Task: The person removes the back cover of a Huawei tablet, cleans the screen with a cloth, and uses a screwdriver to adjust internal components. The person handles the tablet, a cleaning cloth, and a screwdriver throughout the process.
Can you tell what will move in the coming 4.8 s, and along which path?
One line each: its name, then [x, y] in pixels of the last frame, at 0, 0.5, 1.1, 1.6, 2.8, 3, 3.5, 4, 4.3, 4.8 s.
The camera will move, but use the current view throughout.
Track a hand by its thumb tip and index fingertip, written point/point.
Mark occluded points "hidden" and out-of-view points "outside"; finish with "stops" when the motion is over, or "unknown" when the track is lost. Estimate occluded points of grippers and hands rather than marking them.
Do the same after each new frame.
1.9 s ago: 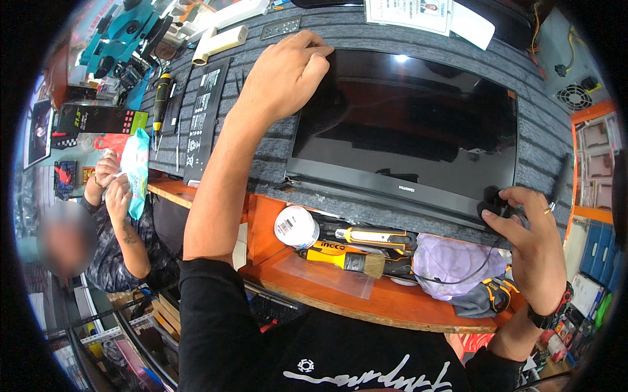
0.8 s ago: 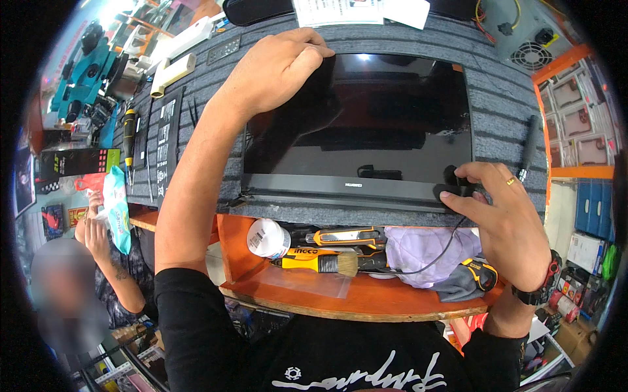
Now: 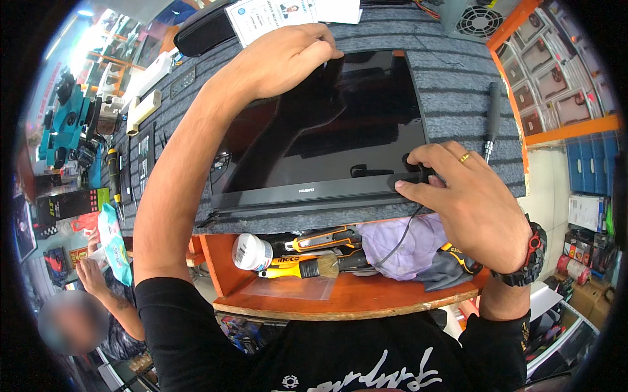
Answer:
left hand: [317, 46]/[321, 51] [360, 43]/[356, 43] [392, 37]/[381, 41] [237, 5]/[266, 1] [189, 126]/[208, 110] [192, 128]/[208, 109] [189, 127]/[204, 106] [190, 126]/[203, 103] stops
right hand: [434, 205]/[414, 188] [434, 203]/[413, 185] [432, 207]/[415, 188] [439, 60]/[440, 64] [413, 60]/[420, 59] [416, 67]/[423, 68] [424, 100]/[434, 99] [434, 145]/[446, 145] [438, 165]/[450, 165] [443, 154]/[455, 159]

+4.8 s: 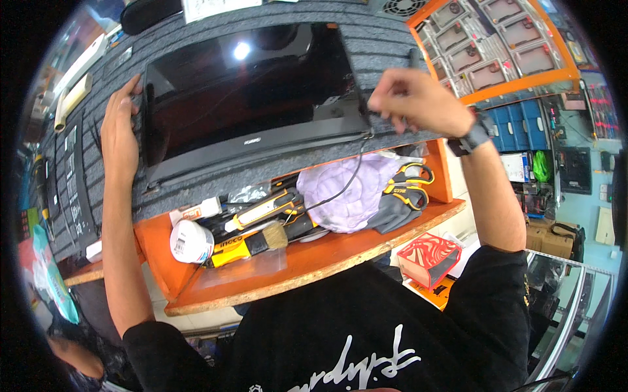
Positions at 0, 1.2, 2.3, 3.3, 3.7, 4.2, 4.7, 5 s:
black Huawei display panel: [250, 97] [228, 96] [250, 92] [248, 92] [244, 93] [237, 91] [237, 91] [242, 90]
lavender and gray cleaning cloth: [344, 191] [406, 60] [357, 40] [335, 39] [284, 38] [235, 41] [228, 58] [226, 72]
left hand: [125, 96]/[135, 78] [82, 128]/[106, 91] [144, 71]/[146, 64] [133, 72]/[141, 60] [131, 75]/[142, 59] [124, 72]/[137, 56] [121, 70]/[133, 55] [141, 67]/[144, 53]
right hand: [374, 100]/[384, 106] [394, 35]/[383, 18] [326, 16]/[305, 19] [300, 18]/[277, 21] [232, 28]/[215, 34] [178, 40]/[166, 49] [168, 59]/[157, 67] [166, 74]/[153, 84]

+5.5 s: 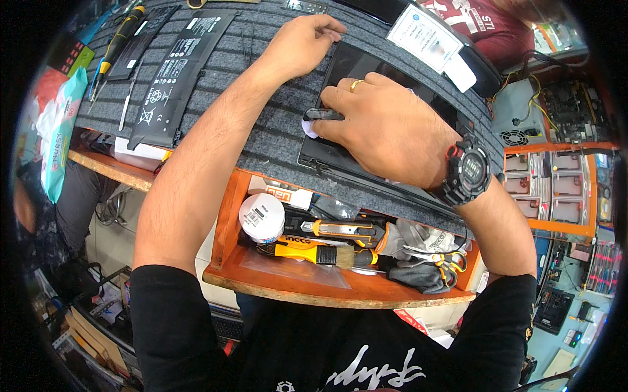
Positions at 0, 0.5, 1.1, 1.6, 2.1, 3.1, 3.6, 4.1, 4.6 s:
lavender and gray cleaning cloth: [319, 121] [405, 91] [427, 96] [461, 129] [486, 161] [490, 196] [476, 223] [460, 216] [450, 208]
left hand: [332, 38]/[339, 27] [324, 29]/[334, 15] [331, 47]/[353, 18] [326, 45]/[349, 18] [320, 41]/[344, 17] [316, 37]/[340, 16] [317, 35]/[339, 15] [316, 34]/[336, 15] [319, 28]/[325, 24]
right hand: [342, 134]/[330, 126] [366, 47]/[350, 44] [396, 52]/[382, 49] [438, 84]/[423, 78] [470, 120]/[457, 111] [487, 157]/[475, 146] [480, 199]/[468, 183] [469, 233]/[458, 216] [465, 222]/[446, 212]

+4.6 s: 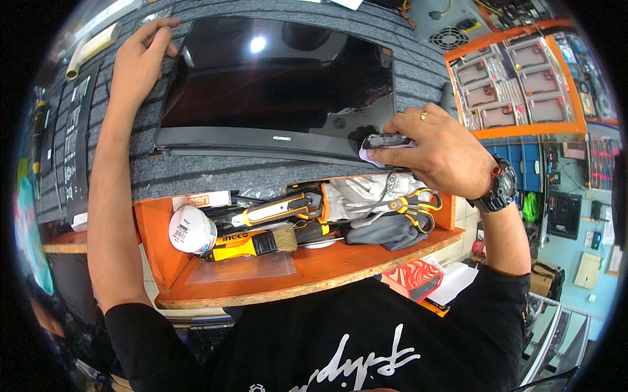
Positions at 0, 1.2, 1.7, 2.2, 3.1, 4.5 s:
black Huawei display panel: [282, 88] [258, 95] [260, 92] [267, 91] [285, 87] [283, 91]
lavender and gray cleaning cloth: [381, 146] [195, 120] [175, 113] [210, 118] [384, 141] [436, 109]
left hand: [166, 32]/[177, 22] [165, 18]/[173, 36] [164, 18]/[170, 32] [192, 32]/[191, 31] [186, 34]/[186, 26] [185, 35]/[183, 29]
right hand: [408, 157]/[376, 152] [213, 121]/[188, 130] [191, 111]/[170, 124] [225, 118]/[202, 128] [416, 150]/[380, 153] [416, 69]/[400, 60]

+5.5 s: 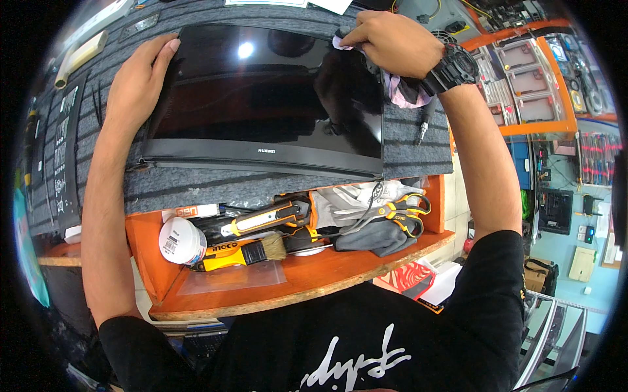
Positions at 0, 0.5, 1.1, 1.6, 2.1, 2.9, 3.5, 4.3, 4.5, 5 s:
black Huawei display panel: [271, 96] [268, 96] [260, 93] [272, 90] [265, 88] [273, 96] [259, 74] [252, 74] stops
lavender and gray cleaning cloth: [402, 87] [352, 60] [263, 34] [443, 129] [414, 128] [424, 140] stops
left hand: [171, 43]/[171, 36] [172, 44]/[172, 35] [169, 51]/[174, 38] [171, 47]/[172, 43] [152, 79]/[151, 101] [158, 59]/[149, 86] [150, 62]/[152, 80] [173, 252]/[177, 244] [186, 252]/[184, 243] [187, 258]/[186, 250]
right hand: [368, 40]/[346, 38] [306, 21]/[287, 25] [209, 5]/[195, 14] [453, 95]/[455, 74] [448, 103]/[456, 93] [374, 185]/[393, 124] [371, 138]/[378, 91] unknown

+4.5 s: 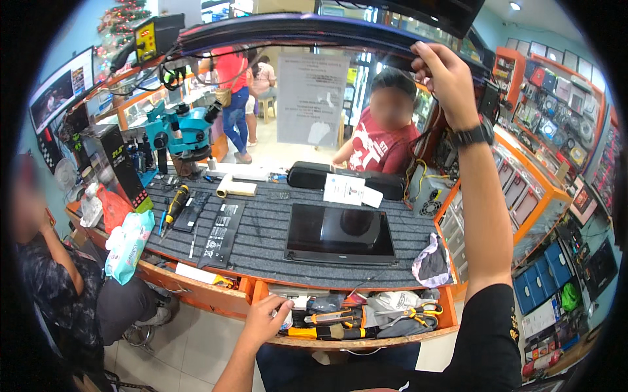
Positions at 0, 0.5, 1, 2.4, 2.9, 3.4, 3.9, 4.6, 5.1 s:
laptop base with exposed motherboard: hidden [371, 18] [369, 14] [308, 28] [302, 126] [343, 203] [348, 216] [349, 228] [351, 232]
left hand: [291, 305]/[289, 304] [292, 305]/[290, 306] [294, 305]/[290, 307] [212, 34]/[227, 39] [164, 136]/[173, 122] [254, 202]/[249, 186] [281, 221]/[283, 211] [280, 232]/[283, 223] [281, 236]/[284, 227]
right hand: [420, 47]/[412, 51] [310, 11]/[323, 9] [309, 10]/[321, 6] [409, 35]/[397, 36] [425, 137]/[409, 117] [424, 222]/[422, 207] [414, 233]/[413, 221] [412, 245]/[410, 235] [412, 249]/[411, 242]

